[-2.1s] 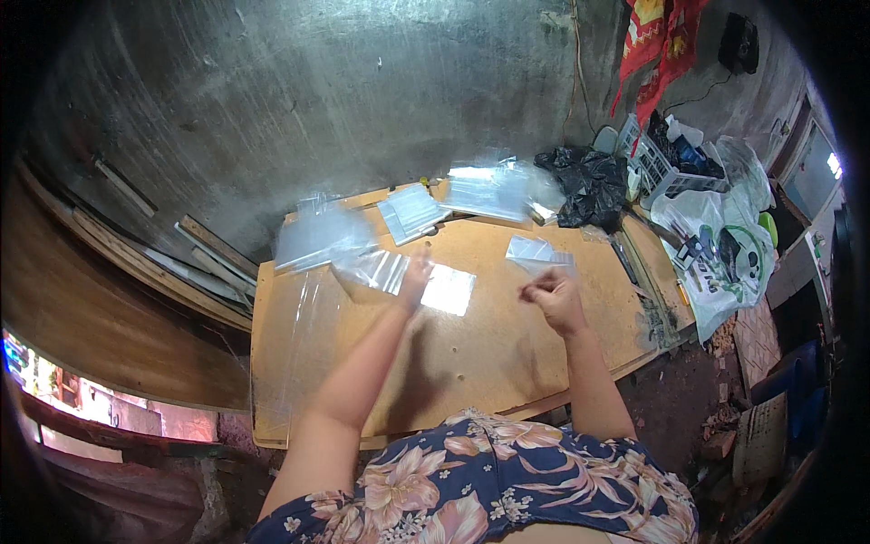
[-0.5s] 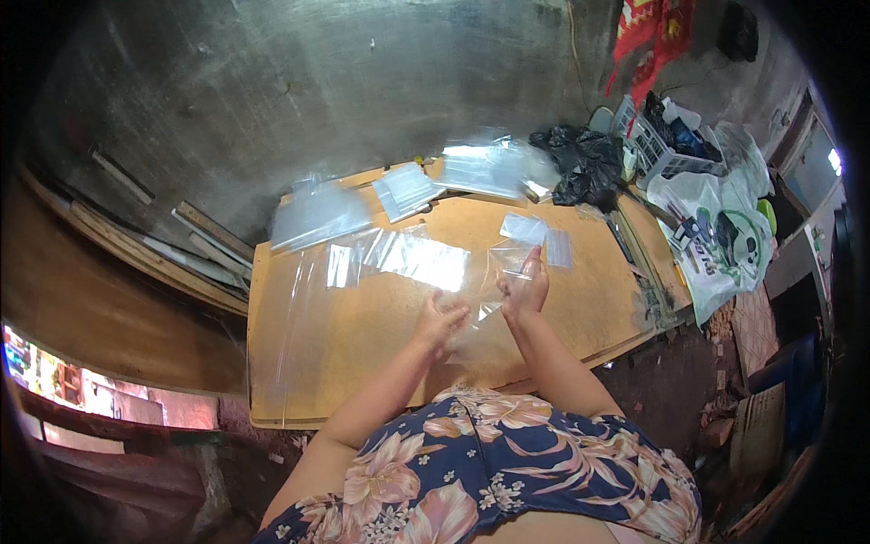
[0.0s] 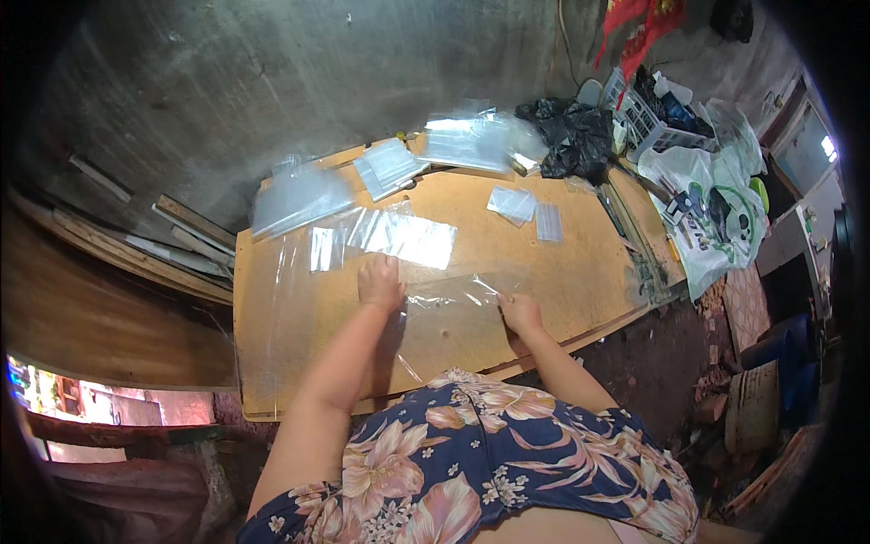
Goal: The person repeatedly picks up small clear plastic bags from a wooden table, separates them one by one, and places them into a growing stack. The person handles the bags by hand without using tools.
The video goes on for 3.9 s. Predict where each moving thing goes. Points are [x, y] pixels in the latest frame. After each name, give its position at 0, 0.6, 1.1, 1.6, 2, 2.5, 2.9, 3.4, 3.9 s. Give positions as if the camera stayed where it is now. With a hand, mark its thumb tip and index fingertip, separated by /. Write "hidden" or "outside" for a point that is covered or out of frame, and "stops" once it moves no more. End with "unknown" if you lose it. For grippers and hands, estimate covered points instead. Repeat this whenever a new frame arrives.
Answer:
large clear plastic bag: [449, 320] [436, 309] [452, 295] stops
small clear plastic bag: [548, 222] [548, 222] [548, 222] [550, 237] [557, 240] [523, 282] [499, 286] [507, 288] [507, 288]
left hand: [407, 278]/[396, 270] [450, 345]/[438, 308] [409, 357]/[398, 310] [396, 356]/[385, 309] [502, 303]/[488, 259] [510, 286]/[510, 290] [483, 295]/[476, 284] [501, 305]/[500, 283] [503, 304]/[498, 283]
right hand: [500, 293]/[510, 306] [470, 284]/[472, 261] [532, 275]/[544, 254] [554, 265]/[552, 262] [565, 258]/[559, 253] [525, 296]/[528, 269] [524, 299]/[508, 286] [525, 309]/[523, 290] [523, 311]/[524, 291]

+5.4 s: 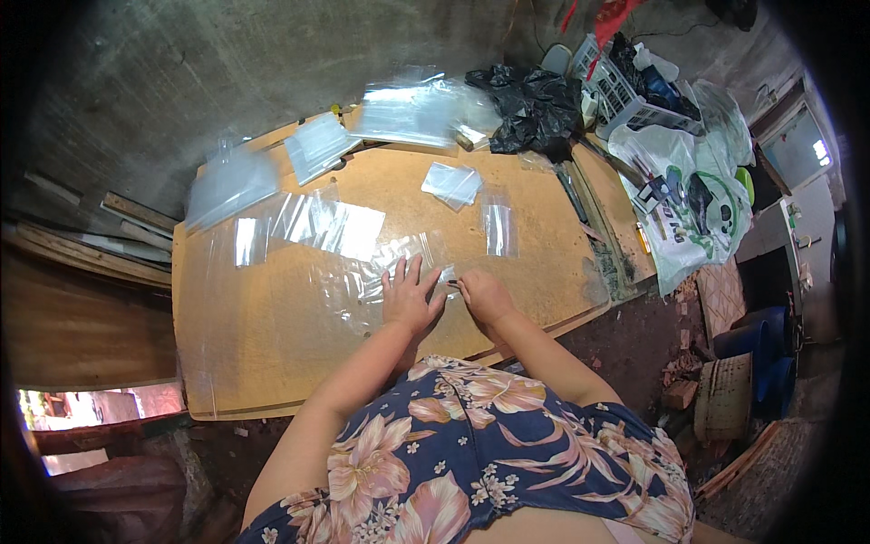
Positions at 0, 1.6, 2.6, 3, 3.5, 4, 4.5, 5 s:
small clear plastic bag: [499, 228] [496, 218] [466, 214] [482, 234] [390, 269] [266, 334] hidden hidden
small dark stick tool: [454, 283] [567, 274] [570, 269] [511, 218] [485, 210] [444, 211] [358, 275] [302, 314]
left hand: [443, 296]/[438, 270] [487, 229]/[484, 229] [455, 200]/[442, 215] [462, 234]/[463, 242] [374, 260]/[379, 266] [254, 327]/[252, 326] [287, 333]/[286, 312] [294, 333]/[284, 309]
right hand: [461, 285]/[464, 282] [568, 280]/[571, 276] [572, 275]/[575, 269] [511, 228]/[517, 214] [486, 215]/[492, 205] [447, 218]/[447, 208] [365, 282]/[364, 275] [313, 317]/[309, 312]

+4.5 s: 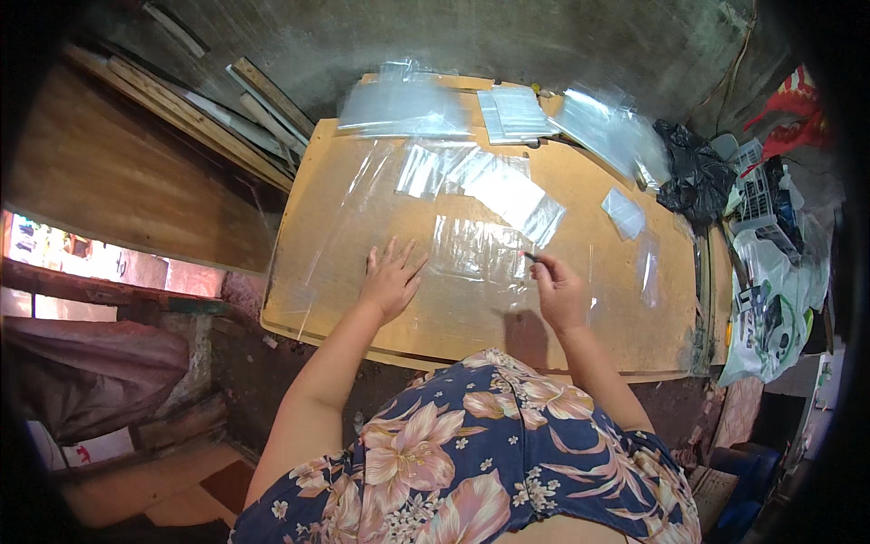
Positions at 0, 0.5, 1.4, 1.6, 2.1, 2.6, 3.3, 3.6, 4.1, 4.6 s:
large clear plastic bag: [476, 265] [476, 265] [476, 265] [476, 265] [476, 265] [476, 265] [487, 276] [437, 255] [328, 218] [366, 216]
small dark stick tool: [531, 257] [448, 267] [439, 270] [439, 270] [565, 254] [685, 353] hidden hidden hidden hidden
right hand: [537, 267]/[536, 260] [459, 276]/[457, 270] [450, 277]/[449, 274] [450, 277]/[449, 273] [567, 263]/[567, 257] [682, 355]/[685, 355] [541, 302]/[553, 267] [508, 242]/[494, 235] [344, 125]/[338, 122] [423, 192]/[415, 172]

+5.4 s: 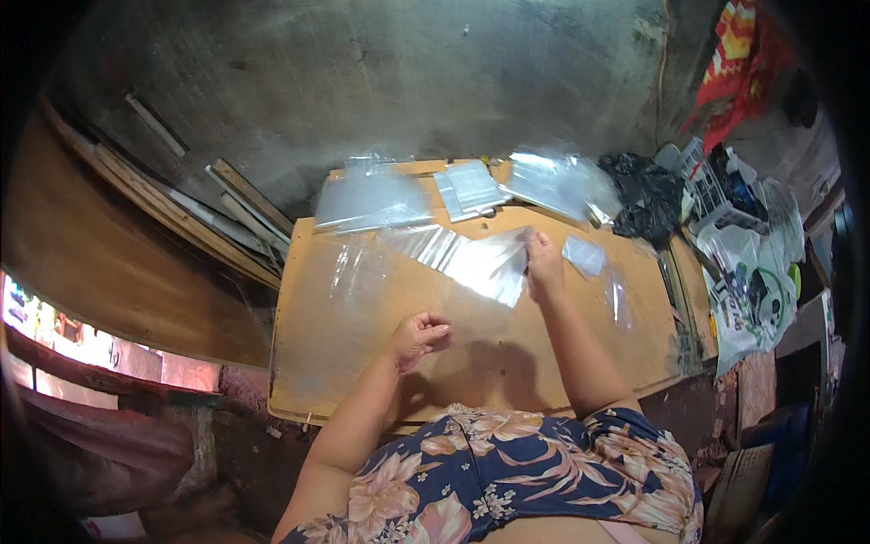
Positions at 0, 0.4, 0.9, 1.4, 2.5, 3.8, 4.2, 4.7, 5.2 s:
large clear plastic bag: [492, 269] [481, 316] [510, 349] [617, 305] [515, 344] [519, 352] [518, 345] [494, 335] [497, 334]
small clear plastic bag: [617, 295] [617, 295] [617, 295] [617, 295] [617, 295] [617, 295] [617, 295] [617, 295] [602, 308]
left hand: [445, 326]/[448, 321] [460, 305]/[467, 304] [510, 328]/[511, 319] [362, 204]/[371, 206] [482, 302]/[477, 293] [472, 385]/[475, 343] [475, 359]/[465, 337] [448, 360]/[439, 322] [429, 363]/[422, 326]
right hand: [520, 232]/[510, 239] [508, 345]/[501, 334] [528, 299]/[529, 321] [685, 297]/[670, 307] [576, 346]/[572, 355] [577, 313]/[575, 321] [513, 367]/[512, 345] [526, 361]/[534, 335] [577, 336]/[584, 319]

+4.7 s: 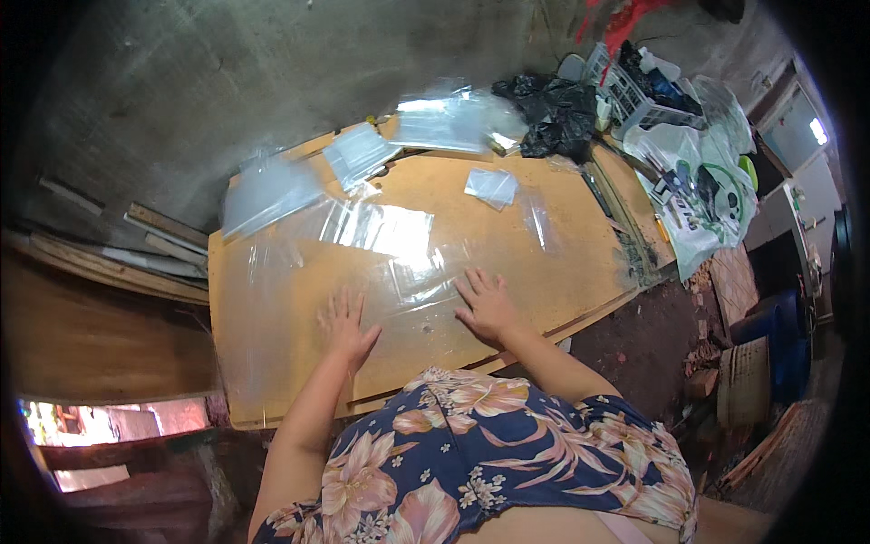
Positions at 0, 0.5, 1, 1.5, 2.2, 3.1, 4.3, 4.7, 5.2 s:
small clear plastic bag: [538, 220] [525, 237] [506, 271] [490, 288] hidden hidden hidden hidden hidden
small dark stick tool: hidden hidden hidden hidden hidden [628, 266] [560, 258] [588, 268] [584, 268]
left hand: [379, 330]/[360, 294] [361, 337]/[343, 303] [459, 305]/[448, 267] [484, 309]/[479, 284] [489, 297]/[485, 274] [487, 299]/[483, 274] [489, 299]/[485, 273] [525, 278]/[529, 261] [512, 224]/[512, 217]
right hand: [459, 311]/[460, 282] [508, 272]/[512, 253] [511, 277]/[517, 265] [512, 308]/[510, 290] [517, 303]/[517, 285] [626, 266]/[627, 266] [566, 265]/[563, 267] [592, 271]/[594, 272] [589, 272]/[590, 273]

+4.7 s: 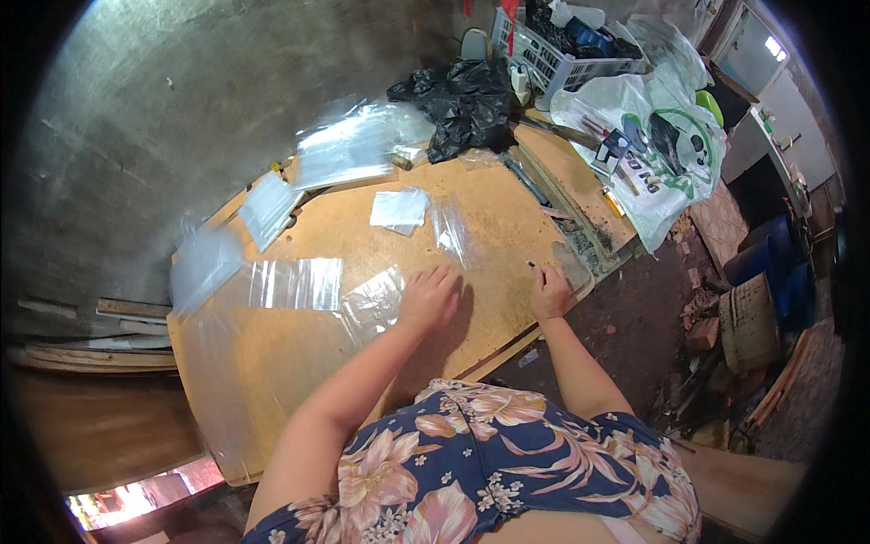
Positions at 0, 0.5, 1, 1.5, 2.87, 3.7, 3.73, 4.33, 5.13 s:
small clear plastic bag: [450, 231] [448, 226] [418, 233] [368, 299] [284, 406] hidden hidden hidden hidden
small dark stick tool: [533, 267] [528, 269] [530, 267] [472, 245] [339, 317] [347, 315] [341, 321] [298, 379] [299, 381]
left hand: [457, 299]/[458, 280] [435, 241]/[434, 233] [407, 216]/[406, 231] [354, 281]/[353, 291] [295, 393]/[295, 393] [294, 400]/[286, 378] stops
right hand: [538, 270]/[540, 270] [533, 272]/[535, 273] [536, 270]/[538, 271] [477, 253]/[474, 258] [337, 313]/[342, 318] [353, 309]/[354, 315] [346, 316]/[348, 321] [302, 379]/[306, 374] [302, 383]/[307, 376]

